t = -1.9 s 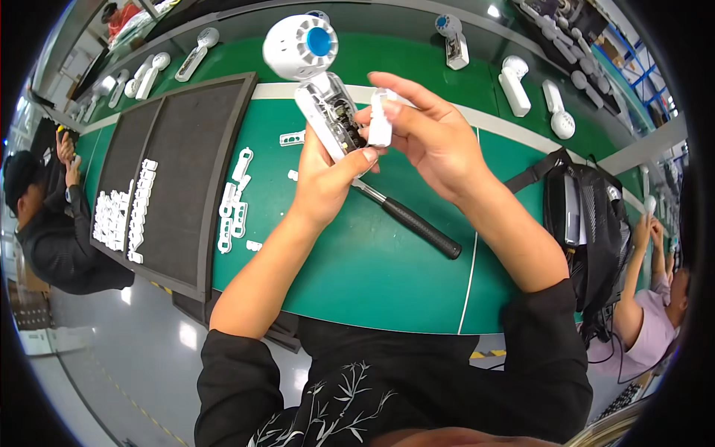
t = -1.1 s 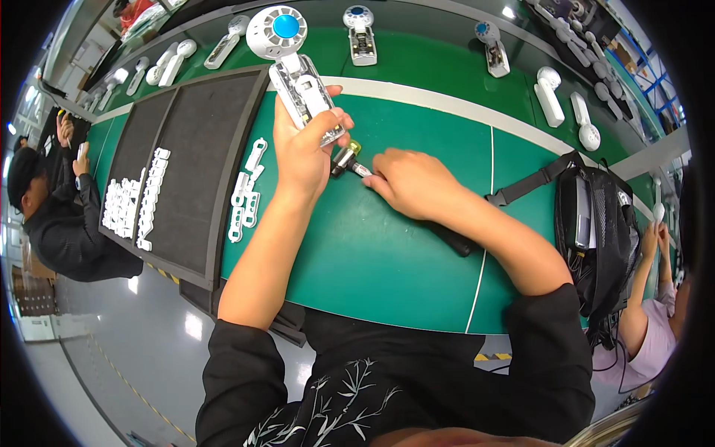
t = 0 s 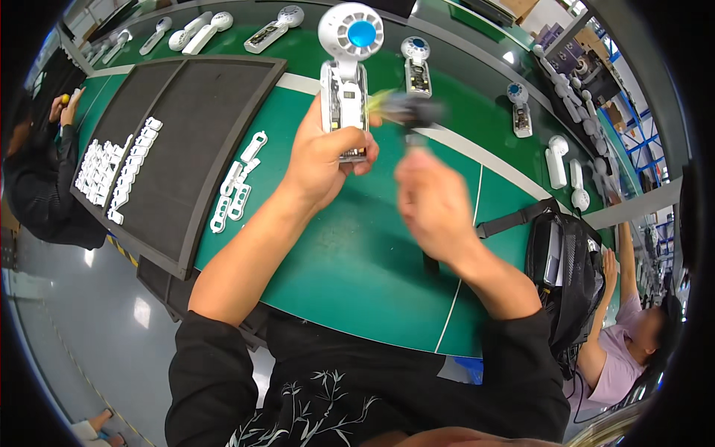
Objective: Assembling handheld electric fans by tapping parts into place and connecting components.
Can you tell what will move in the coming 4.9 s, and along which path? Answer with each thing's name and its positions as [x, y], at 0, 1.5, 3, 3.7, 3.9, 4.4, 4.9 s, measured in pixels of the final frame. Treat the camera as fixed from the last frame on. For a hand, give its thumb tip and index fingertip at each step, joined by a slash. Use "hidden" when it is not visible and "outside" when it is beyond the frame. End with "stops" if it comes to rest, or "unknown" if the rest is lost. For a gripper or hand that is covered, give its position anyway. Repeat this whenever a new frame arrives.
white fan with blue hub: [347, 80] [457, 61] [439, 81] stops
white fan with blue hub: [520, 108] [520, 108] [499, 205] [513, 203] stops
white fan with white hub: [274, 29] [274, 29] [369, 43] [322, 84] [308, 84] [310, 80] [347, 102]
small white plastic cover: [153, 123] [153, 123] [153, 123] [153, 123] [156, 122] [155, 84] [425, 163]
left hand: [369, 138]/[364, 95] [336, 98]/[366, 96] [360, 53]/[355, 62] [393, 141]/[391, 123] [382, 117]/[366, 111] [379, 124]/[374, 111] [383, 153]/[364, 111]
right hand: [412, 157]/[405, 189] [409, 75]/[429, 76] [504, 245]/[515, 243] [176, 126]/[168, 113] [173, 121]/[168, 110] [168, 94]/[163, 70] [415, 147]/[405, 127]

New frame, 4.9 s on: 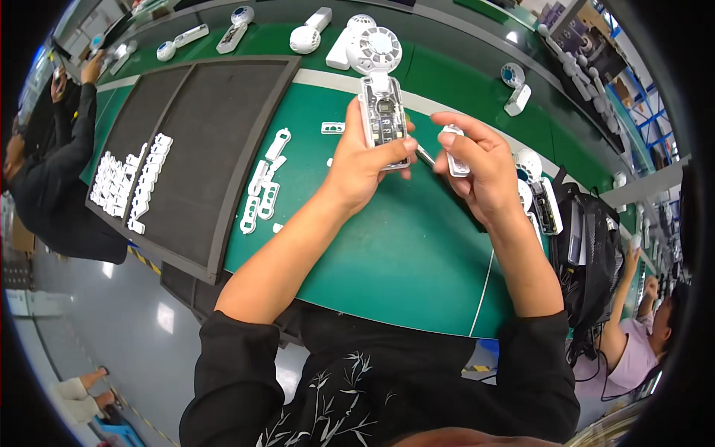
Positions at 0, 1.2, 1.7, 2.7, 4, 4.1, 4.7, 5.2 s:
mallet with black grip and yellow tip: [436, 165] [436, 165] [449, 151] [472, 159] [421, 195] stops
white fan with white hub: [380, 95] [435, 104] [412, 91] [405, 96] [431, 53] [415, 46] [443, 66] [443, 66]
white fan with blue hub and amber lights: [346, 42] [346, 42] [346, 42] [346, 42] [346, 42] [346, 42] [513, 92] [417, 51]
small white plastic cover: [455, 151] [420, 144] [394, 124] [391, 122] hidden hidden hidden hidden
left hand: [411, 143]/[386, 102] [426, 169]/[386, 97] [410, 147]/[387, 96] [398, 147]/[393, 107] [353, 99]/[382, 96] [346, 100]/[369, 97] [345, 95]/[373, 93] [373, 108]/[387, 100]
right hand: [442, 135]/[429, 116] [421, 159]/[426, 133] [429, 141]/[442, 144] [457, 154]/[454, 181] [393, 67]/[398, 93] [410, 52]/[419, 65] [500, 99]/[508, 104] [471, 56]/[451, 57]

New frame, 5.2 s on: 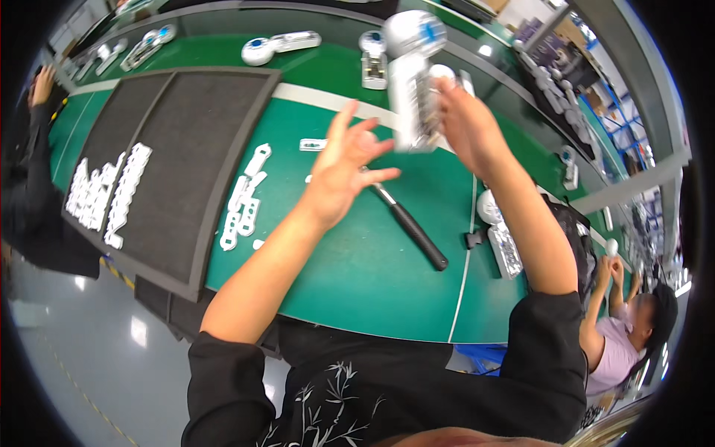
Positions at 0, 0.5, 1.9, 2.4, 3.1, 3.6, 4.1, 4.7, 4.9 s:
mallet with black grip and yellow tip: [399, 211] hidden hidden [422, 170] [494, 154] [441, 164] [420, 171] [451, 163] [448, 184]
white fan with blue hub and amber lights: [414, 80] [356, 87] [388, 120] [339, 100] [344, 99] [360, 105] [373, 110] [351, 104] [356, 102]
small white plastic cover: [142, 150] [139, 151] [408, 156] [337, 118] [347, 119] [358, 126] [369, 135] [349, 123] [353, 124]
left hand: [361, 127]/[373, 118] [382, 147]/[368, 122] [404, 181]/[383, 133] [351, 138]/[337, 117] [367, 146]/[353, 117] [369, 153]/[358, 120] [374, 151]/[369, 119] [302, 105]/[354, 123] [311, 103]/[362, 122]
right hand: [457, 79]/[436, 78] [170, 147]/[161, 139] [392, 167]/[406, 130] [405, 163]/[417, 171] [470, 167]/[445, 191] [444, 172]/[431, 198] [419, 160]/[419, 194] [458, 161]/[431, 198] [442, 180]/[417, 196]

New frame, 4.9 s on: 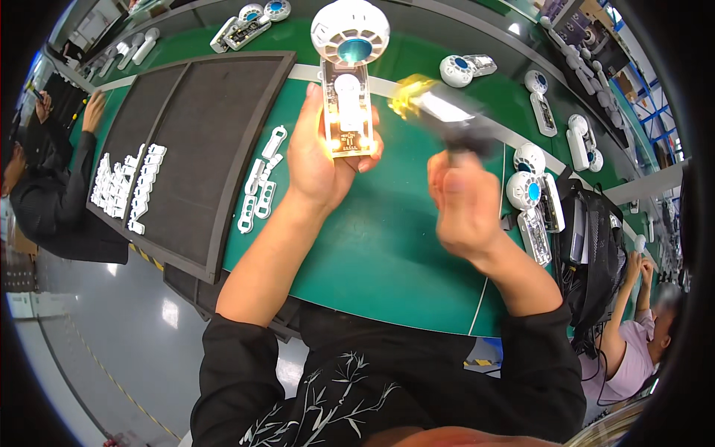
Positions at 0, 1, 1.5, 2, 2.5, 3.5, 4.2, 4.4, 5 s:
mallet with black grip and yellow tip: [460, 162] [429, 177] [418, 183] stops
white fan with blue hub and amber lights: [349, 78] [382, 93] outside outside stops
white fan with blue hub: [540, 101] [540, 101] [540, 101] [540, 101] [568, 52] [137, 126] [365, 87] [390, 92] [384, 95]
small white plastic cover: [349, 102] [381, 118] hidden hidden hidden hidden hidden hidden hidden
small white plastic cover: [158, 150] [158, 150] [158, 150] [158, 150] [158, 150] [152, 158] [414, 127] [451, 139] [422, 143]
left hand: [308, 84]/[365, 99] [336, 100]/[388, 97] [387, 147]/[372, 117] [366, 148]/[355, 118] [377, 148]/[359, 102] [384, 111]/[370, 99] [385, 138]/[370, 101] [403, 154]/[383, 102] [409, 162]/[364, 86]
right hand: [450, 157]/[428, 175] [387, 130]/[373, 148] outside [509, 52]/[521, 56] [502, 68]/[519, 79] [173, 149]/[172, 145] [406, 147]/[382, 117] [440, 131]/[410, 102] [405, 151]/[416, 114]

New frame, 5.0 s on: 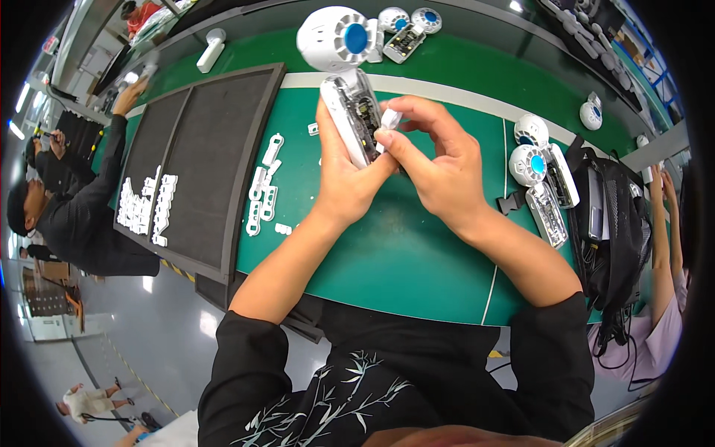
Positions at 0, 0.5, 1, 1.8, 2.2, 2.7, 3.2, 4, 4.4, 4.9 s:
mallet with black grip and yellow tip: [413, 171] [413, 173] [445, 107] [476, 136] [416, 149] [420, 152] [412, 161] stops
white fan with blue hub: [346, 87] [280, 89] [254, 96] [288, 86] [287, 81] [305, 78] [399, 15] [450, 39] stops
white fan with blue hub: [411, 35] [411, 35] [411, 35] [411, 35] [411, 35] [411, 35] [411, 35] [566, 72] [415, 38] [401, 38]
small white plastic cover: [387, 126] [354, 107] [344, 88] [353, 101] [345, 107] [316, 114] [376, 33] [431, 34] hidden hidden
left hand: [396, 149]/[342, 82] [379, 134]/[350, 85] [364, 114]/[325, 68] [374, 128]/[355, 90] [368, 133]/[348, 85] [308, 97]/[321, 90] [372, 28]/[354, 17] [562, 94]/[550, 81] [446, 92]/[415, 61] [429, 103]/[420, 73]
right hand: [385, 138]/[390, 100] [396, 141]/[405, 127] [443, 108]/[436, 123] [432, 146]/[439, 164] [419, 156]/[424, 172] [397, 147]/[411, 124] [342, 229]/[332, 209] [365, 230]/[347, 216] [386, 229]/[369, 222] [197, 169]/[181, 167]

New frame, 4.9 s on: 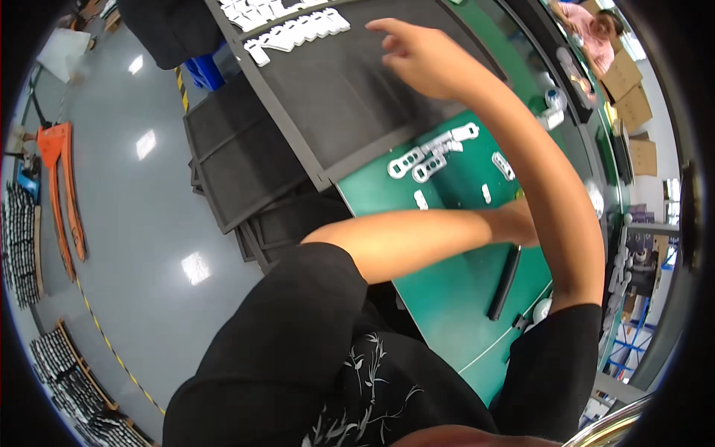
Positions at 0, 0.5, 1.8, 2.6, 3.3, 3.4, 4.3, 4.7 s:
mallet with black grip and yellow tip: [512, 263] [512, 263] [512, 263] [573, 265] [591, 316] [589, 312] [555, 258] [555, 258]
white fan with blue hub: [592, 199] [563, 189] [582, 221] [607, 198] [615, 219] [615, 221] [591, 203] [597, 255]
small white plastic cover: [337, 20] [338, 6] [564, 245] [575, 186] [575, 195] [574, 197] hidden hidden
left hand: [559, 237]/[572, 218] [544, 218]/[554, 190] [544, 248]/[565, 213] [569, 212]/[578, 175] [563, 224]/[572, 190] [563, 224]/[572, 191] [591, 259]/[600, 252] outside
right hand: [387, 53]/[370, 29] [349, 36]/[346, 33] [564, 244]/[572, 230] [575, 277]/[558, 277] [574, 257]/[552, 266] [576, 261]/[555, 268] [556, 184]/[547, 184] [480, 225]/[483, 215]

